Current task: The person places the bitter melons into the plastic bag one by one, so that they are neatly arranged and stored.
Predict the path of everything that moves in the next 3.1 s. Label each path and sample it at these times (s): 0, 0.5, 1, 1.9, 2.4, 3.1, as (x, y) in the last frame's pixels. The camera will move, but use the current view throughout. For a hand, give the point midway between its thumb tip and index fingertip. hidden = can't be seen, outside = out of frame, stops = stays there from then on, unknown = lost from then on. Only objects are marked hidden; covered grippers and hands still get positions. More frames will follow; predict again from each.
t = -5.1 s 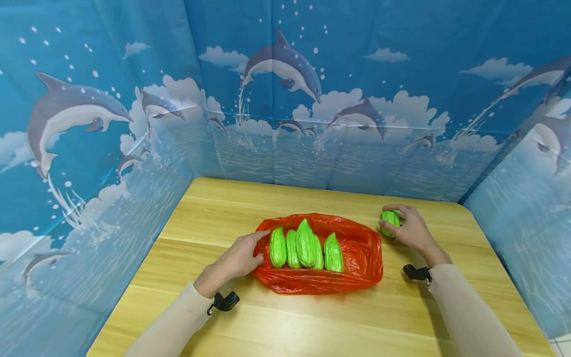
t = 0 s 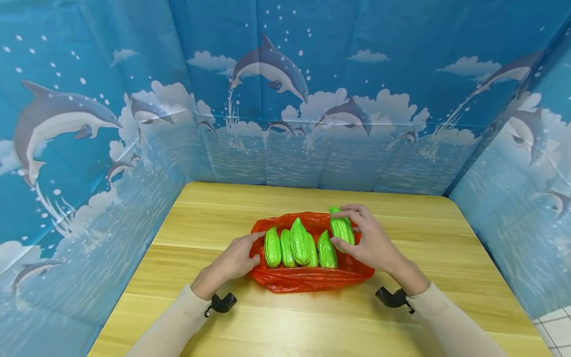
green bitter melon: (342, 230) (334, 236) (329, 240) (321, 245) stops
right hand: (341, 229) (332, 235) (327, 239) (324, 244) (326, 244) (337, 239)

